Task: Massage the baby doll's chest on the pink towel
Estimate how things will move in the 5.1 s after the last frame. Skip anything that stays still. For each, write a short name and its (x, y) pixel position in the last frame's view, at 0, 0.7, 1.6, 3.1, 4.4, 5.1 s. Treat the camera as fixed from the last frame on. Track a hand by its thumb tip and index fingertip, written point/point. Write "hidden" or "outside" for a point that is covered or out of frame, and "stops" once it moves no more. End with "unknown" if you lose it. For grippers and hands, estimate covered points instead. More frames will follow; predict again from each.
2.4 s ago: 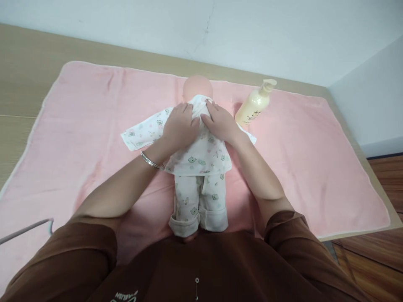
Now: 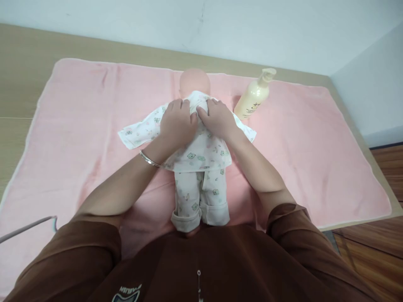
left hand: (192, 112)/(191, 107) (188, 105)/(188, 106) (185, 104)/(180, 98) (225, 39)/(254, 53) (173, 49)/(214, 52) (168, 56)/(214, 73)
right hand: (199, 107)/(204, 107) (194, 115)/(197, 101) (192, 113)/(191, 97) (277, 77)/(272, 50) (266, 77)/(256, 86) (164, 138)/(161, 93)

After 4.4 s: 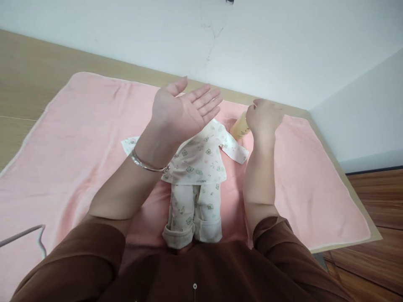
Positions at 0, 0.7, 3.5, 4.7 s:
left hand: (188, 83)/(219, 89) (187, 91)/(219, 105) unknown
right hand: (258, 109)/(250, 114) (175, 152)/(176, 116) (153, 216)/(148, 148) (194, 131)/(195, 117)

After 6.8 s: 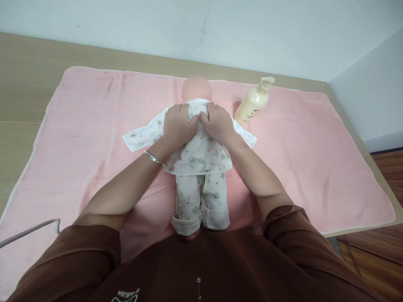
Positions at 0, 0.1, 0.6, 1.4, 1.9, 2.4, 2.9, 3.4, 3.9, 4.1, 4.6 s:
left hand: (197, 116)/(194, 111) (200, 118)/(196, 110) (200, 117)/(196, 114) (191, 116)/(193, 115) (195, 117)/(193, 111) (190, 114)/(191, 116) (194, 119)/(194, 113) (184, 108)/(191, 110) (175, 95)/(183, 103) (174, 91)/(181, 97) (205, 110)/(204, 96)
right hand: (203, 112)/(207, 106) (202, 112)/(206, 103) (203, 116)/(205, 107) (201, 122)/(202, 108) (200, 115)/(205, 102) (199, 120)/(201, 107) (200, 120)/(201, 106) (195, 120)/(198, 105) (185, 129)/(185, 109) (186, 128)/(184, 107) (193, 126)/(188, 109)

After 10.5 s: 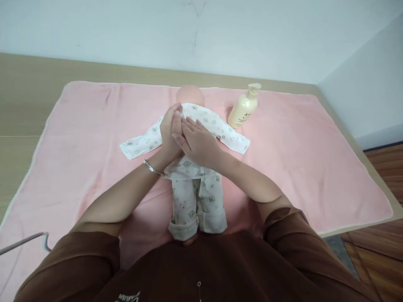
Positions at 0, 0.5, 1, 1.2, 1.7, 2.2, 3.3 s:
baby doll in white patterned pajamas: (194, 165) (190, 157) (192, 156) stops
right hand: (175, 134)/(175, 120) (191, 136)/(182, 122) (190, 139)/(178, 125) (192, 132)/(186, 113) (193, 125)/(194, 109) (196, 122)/(197, 110) (198, 121)/(199, 108)

